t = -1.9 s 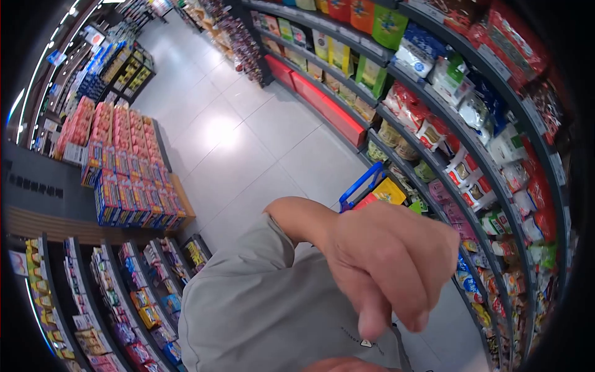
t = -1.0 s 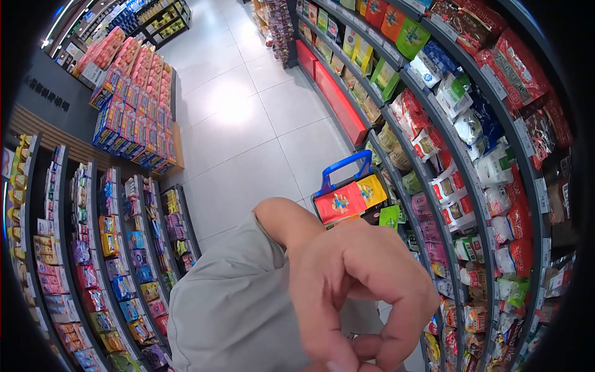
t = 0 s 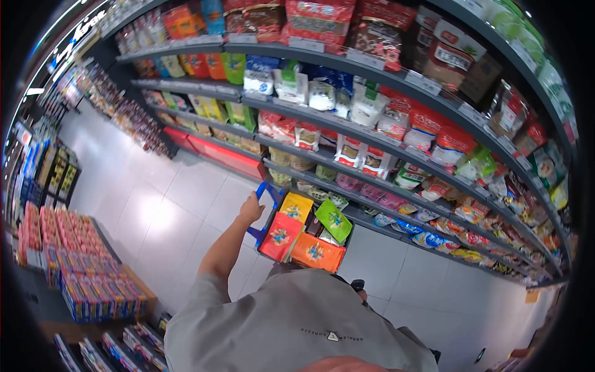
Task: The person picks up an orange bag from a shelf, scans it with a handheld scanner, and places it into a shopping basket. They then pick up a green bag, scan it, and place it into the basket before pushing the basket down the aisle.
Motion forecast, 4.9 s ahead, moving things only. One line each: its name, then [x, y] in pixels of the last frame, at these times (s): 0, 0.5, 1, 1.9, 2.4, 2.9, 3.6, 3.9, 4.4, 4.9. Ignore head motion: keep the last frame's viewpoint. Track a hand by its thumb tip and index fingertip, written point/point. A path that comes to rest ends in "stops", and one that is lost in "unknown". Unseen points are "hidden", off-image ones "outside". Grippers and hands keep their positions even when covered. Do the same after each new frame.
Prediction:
shopping basket with blue handle: [305, 232] [309, 232] [314, 235] [342, 245] [352, 250] [360, 253] [370, 258] [368, 257] stops
black handheld scanner: [358, 286] [348, 293] [356, 297] [367, 308] [373, 311] [375, 312] [383, 315] [380, 313] [376, 309] [373, 314]
left hand: [264, 206]/[253, 196] [263, 202]/[260, 202] [268, 202]/[261, 205] [295, 216]/[287, 216] [302, 222]/[298, 219] [315, 224]/[310, 221] [331, 223]/[322, 227] stops
right hand: [345, 292]/[350, 293] [337, 297]/[342, 300] [346, 300]/[350, 303] [359, 311]/[360, 313] [365, 316]/[366, 316] [367, 317]/[368, 317] [374, 319]/[376, 321] [372, 317]/[373, 319] [367, 313]/[369, 315] [366, 316]/[367, 319]

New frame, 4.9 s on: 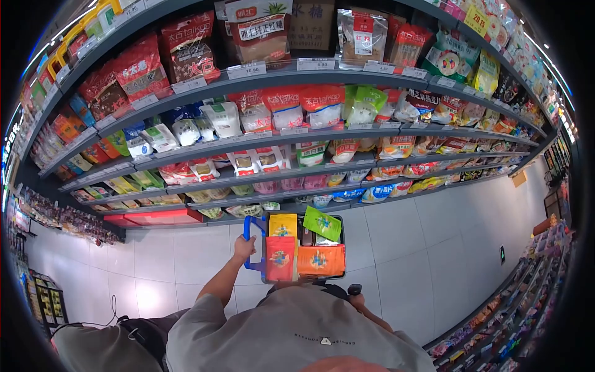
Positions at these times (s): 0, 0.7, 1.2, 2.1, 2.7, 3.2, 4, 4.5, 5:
shopping basket with blue handle: [303, 246] [304, 247] [310, 246] [326, 246] [337, 245] [350, 245] stops
black handheld scanner: [354, 290] [360, 292] [368, 285] [375, 279] [379, 283] [390, 283] [386, 285] [389, 285] [393, 287]
left hand: [255, 237]/[251, 242] [254, 237]/[250, 241] [258, 236]/[254, 240] [277, 234]/[271, 239] [288, 235]/[281, 240] [302, 236]/[295, 242] [308, 237]/[302, 242] stops
right hand: [347, 295]/[351, 297] [352, 296]/[357, 298] [363, 291]/[368, 291] [368, 287]/[372, 287] [378, 294]/[381, 293] [383, 291]/[387, 291] [379, 294]/[383, 294] [384, 292]/[387, 293] [386, 292]/[389, 295]

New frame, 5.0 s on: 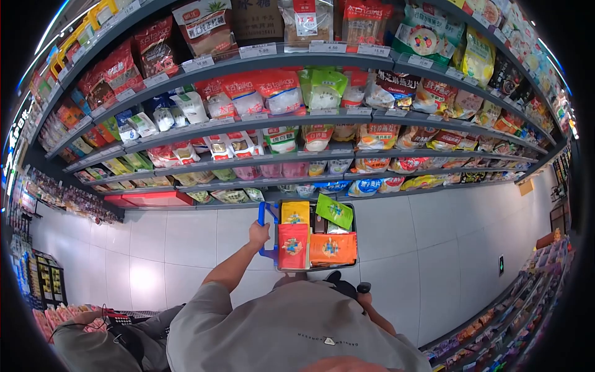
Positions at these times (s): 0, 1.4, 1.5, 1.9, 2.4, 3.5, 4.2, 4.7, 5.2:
shopping basket with blue handle: [315, 234] [345, 232] [348, 231] [354, 231] [360, 230] [389, 228] [402, 228] stops
black handheld scanner: [363, 287] [379, 281] [381, 280] [389, 281] [398, 283] [409, 292] [407, 286] [414, 286] hidden
left hand: [269, 223]/[265, 227] [296, 224]/[289, 227] [298, 224]/[292, 227] [301, 225]/[296, 226] [308, 226]/[304, 225] [348, 217]/[344, 218] [369, 214]/[363, 217] stops
right hand: [355, 292]/[359, 295] [369, 290]/[373, 290] [372, 290]/[376, 290] [382, 288]/[385, 288] [393, 289]/[395, 289] [404, 299]/[406, 298] [401, 291]/[402, 293] [407, 288]/[409, 292] unknown

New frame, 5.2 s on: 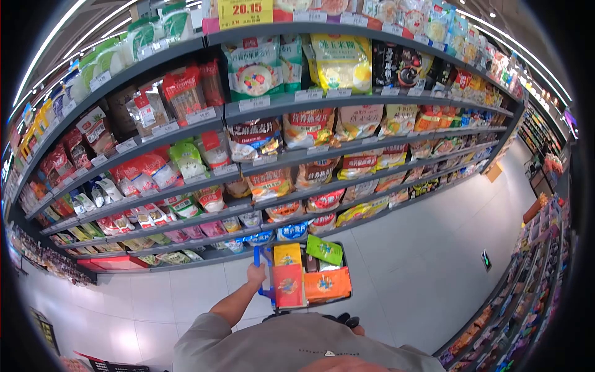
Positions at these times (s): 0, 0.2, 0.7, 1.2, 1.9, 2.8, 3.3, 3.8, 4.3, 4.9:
shopping basket with blue handle: [310, 272] [311, 275] [321, 274] [338, 271] [355, 267] [356, 267] [354, 267] [352, 267] [356, 267] [366, 263]
black handheld scanner: hidden hidden hidden [382, 318] [387, 316] [384, 318] [383, 313] [392, 312] [394, 310] [404, 300]
left hand: [263, 263]/[261, 267] [264, 263]/[262, 267] [271, 263]/[267, 267] [287, 259]/[283, 266] [307, 257]/[302, 263] [307, 255]/[303, 262] [309, 256]/[305, 261] [309, 256]/[307, 260] [310, 255]/[306, 261] [318, 253]/[316, 261]

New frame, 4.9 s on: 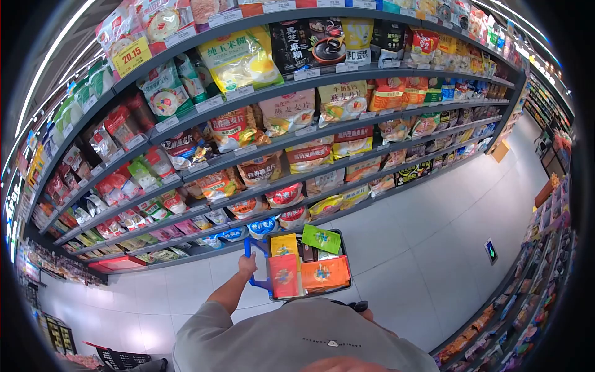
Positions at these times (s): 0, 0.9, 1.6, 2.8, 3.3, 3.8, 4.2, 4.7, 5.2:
shopping basket with blue handle: [309, 264] [335, 258] [347, 254] [366, 244] [368, 241] [371, 237] [375, 234] [383, 233] [393, 229]
black handheld scanner: [362, 306] [383, 311] [395, 308] [398, 303] [396, 295] [399, 296] [401, 296] [413, 281] [425, 278]
left hand: [254, 252]/[253, 259] [281, 249]/[279, 256] [294, 246]/[291, 254] [323, 243]/[319, 247] [328, 245]/[325, 247] [338, 241]/[336, 242] [343, 238]/[341, 240] [345, 239]/[343, 240] [354, 232]/[351, 236]
right hand: [353, 311]/[359, 316] [375, 317]/[377, 317] [389, 315]/[391, 316] [393, 309]/[394, 311] [390, 304]/[392, 307] unknown

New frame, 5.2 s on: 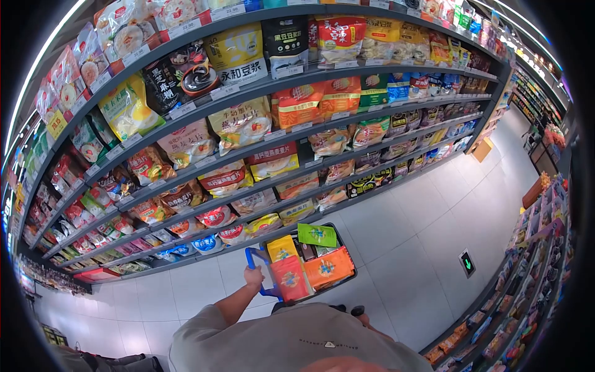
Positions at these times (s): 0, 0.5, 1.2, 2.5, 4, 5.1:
shopping basket with blue handle: [309, 262] [324, 255] [341, 247] [357, 237] [371, 225] [376, 222]
black handheld scanner: [358, 311] [366, 310] [381, 320] [414, 290] [418, 282] [429, 272]
left hand: [259, 265]/[257, 267] [274, 257]/[272, 262] [292, 251]/[290, 255] [311, 246]/[308, 247] [328, 238]/[325, 240] [337, 235]/[334, 235]
right hand: [350, 318]/[353, 318] [359, 319]/[361, 320] [374, 327]/[377, 328] [409, 292]/[411, 298] [414, 286]/[415, 289] [425, 274]/[425, 278]

